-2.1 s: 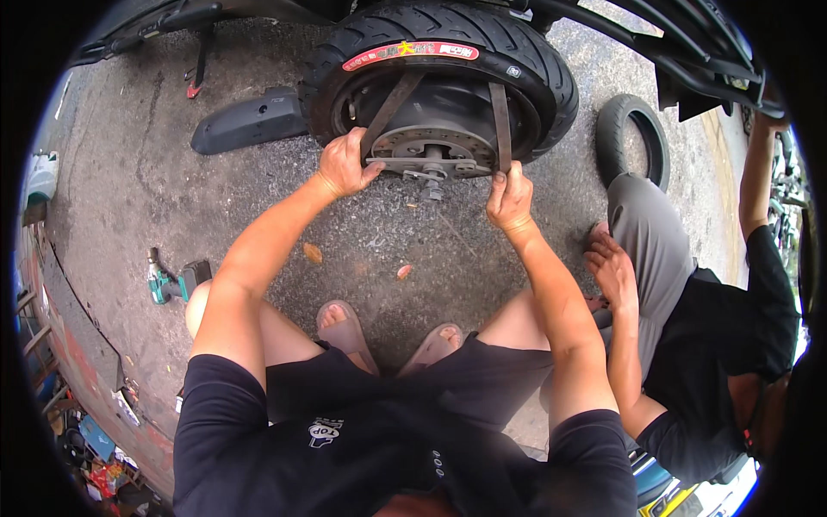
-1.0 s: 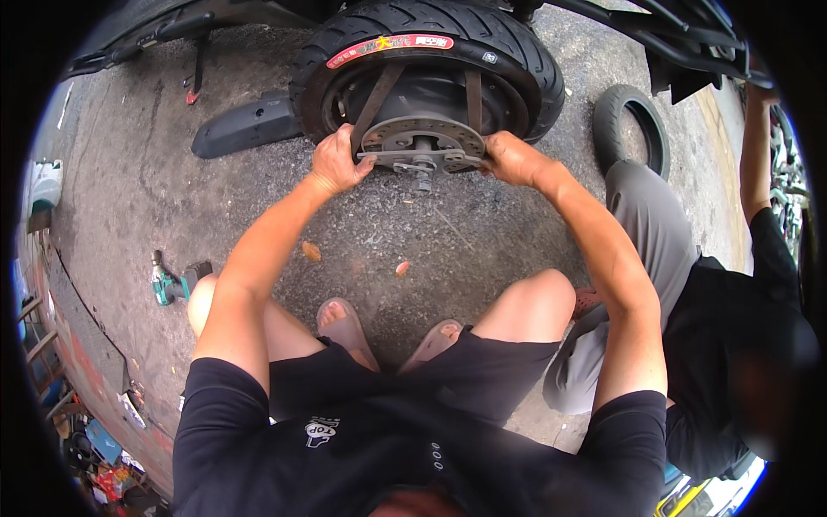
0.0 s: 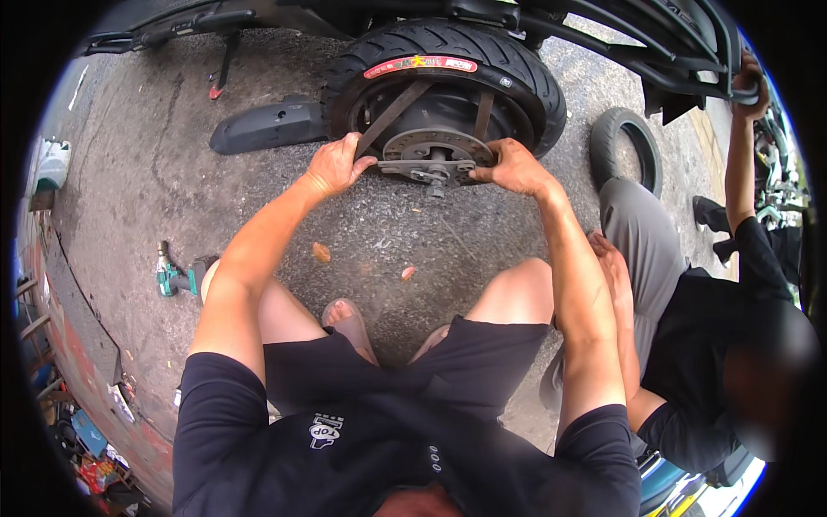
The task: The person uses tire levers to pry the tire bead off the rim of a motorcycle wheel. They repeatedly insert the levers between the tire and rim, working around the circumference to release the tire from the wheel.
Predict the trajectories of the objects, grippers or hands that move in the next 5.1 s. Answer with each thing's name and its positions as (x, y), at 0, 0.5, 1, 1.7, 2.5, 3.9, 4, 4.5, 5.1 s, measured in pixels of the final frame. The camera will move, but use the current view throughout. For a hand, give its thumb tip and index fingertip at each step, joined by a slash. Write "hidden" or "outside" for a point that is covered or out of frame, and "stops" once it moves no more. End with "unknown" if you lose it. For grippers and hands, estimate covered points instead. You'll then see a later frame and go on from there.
flat steel tire lever: (386, 119) (374, 121) (366, 105) (285, 95) (442, 174) (610, 123) (605, 120) (610, 125) (610, 116)
left hand: (373, 159)/(359, 137) (355, 150)/(344, 158) (336, 132)/(314, 141) (244, 92)/(239, 88) (390, 212)/(364, 233) (549, 86)/(540, 68) (548, 78)/(534, 65) (552, 74)/(527, 68) (550, 75)/(522, 74)
right hand: (472, 174)/(480, 163) (461, 150)/(480, 147) (462, 154)/(477, 152) (461, 154)/(480, 152) (479, 181)/(493, 168) (603, 123)/(627, 130) (600, 120)/(624, 128) (607, 126)/(628, 130) (598, 119)/(615, 126)

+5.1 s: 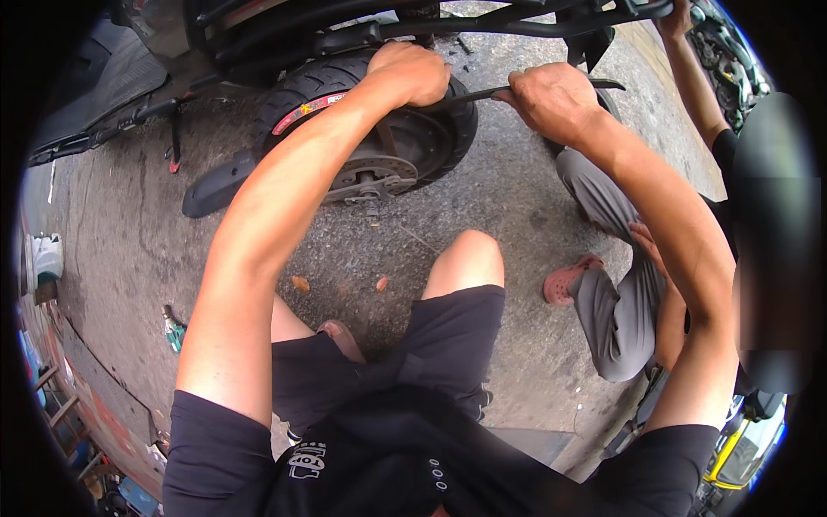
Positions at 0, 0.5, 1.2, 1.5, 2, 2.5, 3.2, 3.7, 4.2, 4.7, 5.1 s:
flat steel tire lever: (514, 89) (509, 117) (486, 157) (458, 179) (432, 189) (417, 164) (438, 151) (470, 160) (509, 183) (516, 161) (524, 138)
left hand: (446, 69)/(424, 76) (449, 72)/(426, 77) (465, 105)/(431, 69) (464, 108)/(434, 71) (462, 106)/(432, 70) (456, 102)/(426, 63) (458, 99)/(430, 59) (456, 99)/(427, 59) (458, 100)/(430, 60) stops
right hand: (500, 97)/(525, 96) (490, 121)/(515, 125) (486, 165)/(509, 199) (461, 205)/(475, 234) (429, 222)/(434, 238) (416, 193)/(429, 192) (453, 179)/(459, 175) (505, 186)/(511, 177) (542, 202)/(540, 199) (544, 173)/(546, 170) (543, 140)/(546, 137)

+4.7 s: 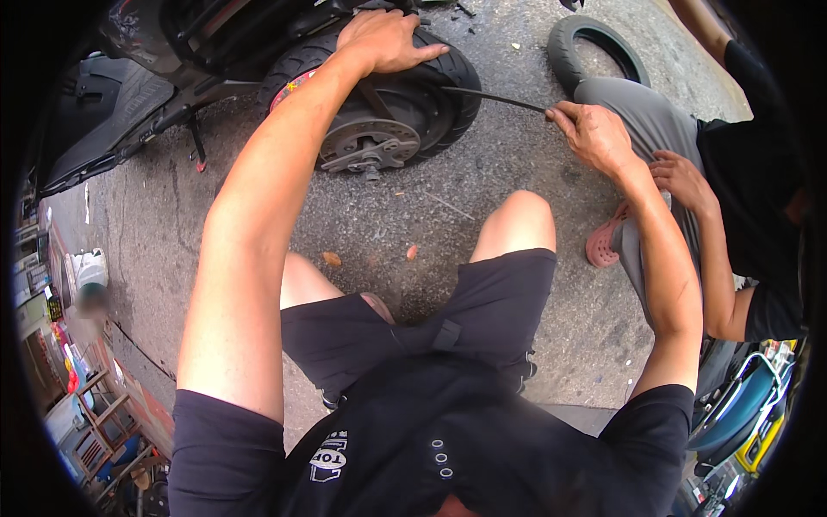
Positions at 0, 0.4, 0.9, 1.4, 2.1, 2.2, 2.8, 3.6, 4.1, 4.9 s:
flat steel tire lever: (519, 105) (523, 81) (507, 109) (492, 128) (482, 127) (485, 125) (496, 119) (494, 122) (494, 120) (474, 148)
motorcycle wheel with red-labeled black tire: (371, 101) (377, 101) (374, 101) (374, 102) (387, 107) (384, 107) (352, 102) (376, 98) stops
left hand: (444, 52)/(411, 23) (442, 49)/(410, 27) (421, 81)/(411, 26) (427, 83)/(418, 27) (429, 89)/(421, 34) (431, 88)/(422, 35) (298, 86)/(290, 85) (270, 69)/(283, 74) (269, 69)/(282, 74) (264, 73)/(275, 79)
right hand: (550, 112)/(555, 111) (543, 79)/(549, 77) (520, 118)/(534, 126) (514, 146)/(512, 163) (498, 152)/(503, 165) (501, 151)/(506, 167) (517, 138)/(522, 146) (516, 141)/(523, 147) (517, 141)/(522, 146) (480, 173)/(483, 179)

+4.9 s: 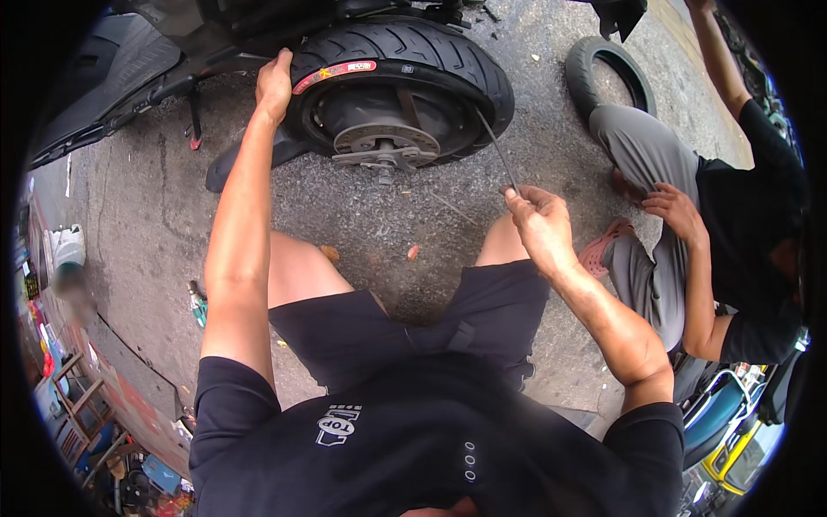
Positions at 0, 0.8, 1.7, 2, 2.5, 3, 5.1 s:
flat steel tire lever: (504, 164) (496, 179) (478, 189) (463, 183) (456, 141) (472, 127) (516, 136)
left hand: (284, 49)/(291, 57) (287, 43)/(295, 55) (292, 40)/(298, 51) (292, 38)/(299, 47) (298, 37)/(301, 50) (295, 33)/(296, 45) (273, 43)/(282, 43)
right hand: (508, 190)/(506, 195) (485, 207)/(480, 207) (455, 203)/(456, 198) (444, 198)/(442, 198) (431, 161)/(438, 165) (468, 154)/(470, 153) (530, 148)/(536, 158)

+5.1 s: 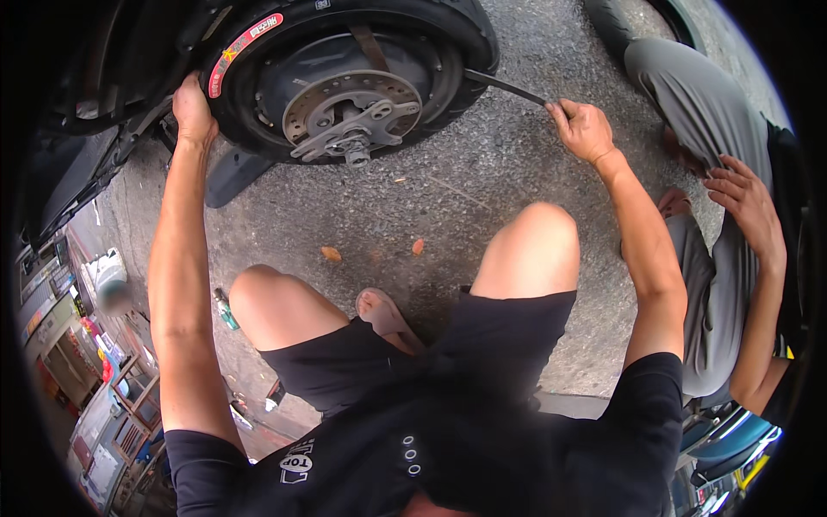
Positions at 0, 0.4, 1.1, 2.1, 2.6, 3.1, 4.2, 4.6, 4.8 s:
flat steel tire lever: (519, 92) (514, 96) (534, 128) (444, 129) (407, 193) (428, 241) stops
flat steel tire lever: (372, 53) (372, 53) (372, 53) (372, 53) (372, 53) (372, 53) (457, 125) (461, 240) (470, 226)
motorcycle wheel with red-labeled black tire: (346, 67) (347, 68) (358, 62) (368, 63) (353, 63) (360, 62) (361, 66) (370, 60) (354, 67)
left hand: (194, 71)/(207, 64) (193, 69)/(205, 63) (216, 49)/(233, 50) (224, 41)/(237, 43) (211, 51)/(219, 52) (212, 49)/(224, 50) (215, 52)/(233, 51) (232, 34)/(250, 34) (214, 49)/(230, 51)
right hand: (545, 105)/(557, 116) (538, 113)/(550, 127) (569, 139)/(563, 169) (421, 148)/(426, 158) (394, 203)/(403, 205) (422, 172)/(434, 168) (457, 170)/(466, 165) (463, 260)/(465, 269) (467, 263)/(472, 259)

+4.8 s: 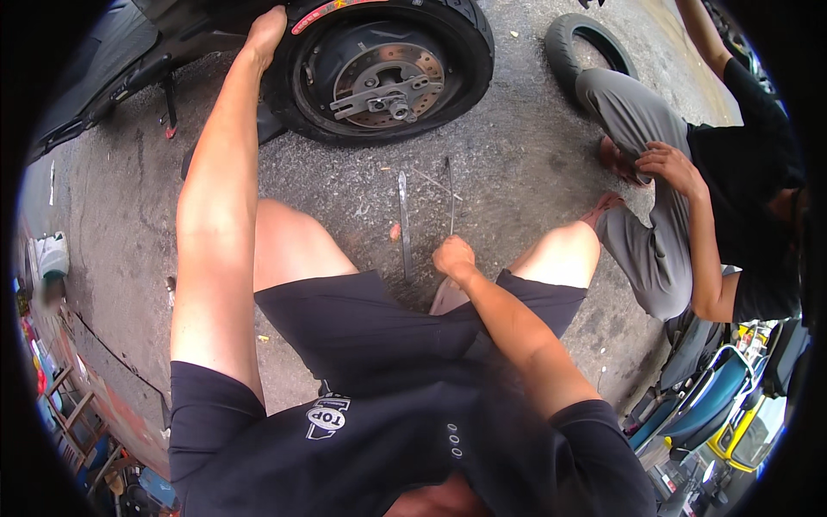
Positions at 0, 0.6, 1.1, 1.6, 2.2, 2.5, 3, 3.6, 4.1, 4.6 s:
flat steel tire lever: (404, 226) (406, 221) (426, 221) (487, 140) (366, 67) (384, 72) (411, 81) (373, 129) (381, 206) (337, 183)
motorcycle wheel with red-labeled black tire: (379, 62) (403, 65) (417, 63) (403, 71) (399, 82) (380, 96) (395, 82) (405, 82) stops
left hand: (279, 5)/(279, 17) (361, 1)/(344, 5) (368, 72)/(335, 22) (366, 98)/(326, 39) (362, 79)/(330, 45) (356, 80)/(316, 41) (355, 85)/(332, 50) (358, 106)/(325, 44) (357, 69)/(339, 40) (356, 123)/(317, 62)
right hand: (441, 251)/(443, 250) (398, 229)/(416, 226) (412, 224)/(424, 222) (511, 168)/(515, 142) (427, 46)/(436, 36) (378, 79)/(368, 47) (455, 97)/(475, 81) (363, 152)/(375, 161) (390, 235)/(379, 233) (323, 209)/(313, 218)

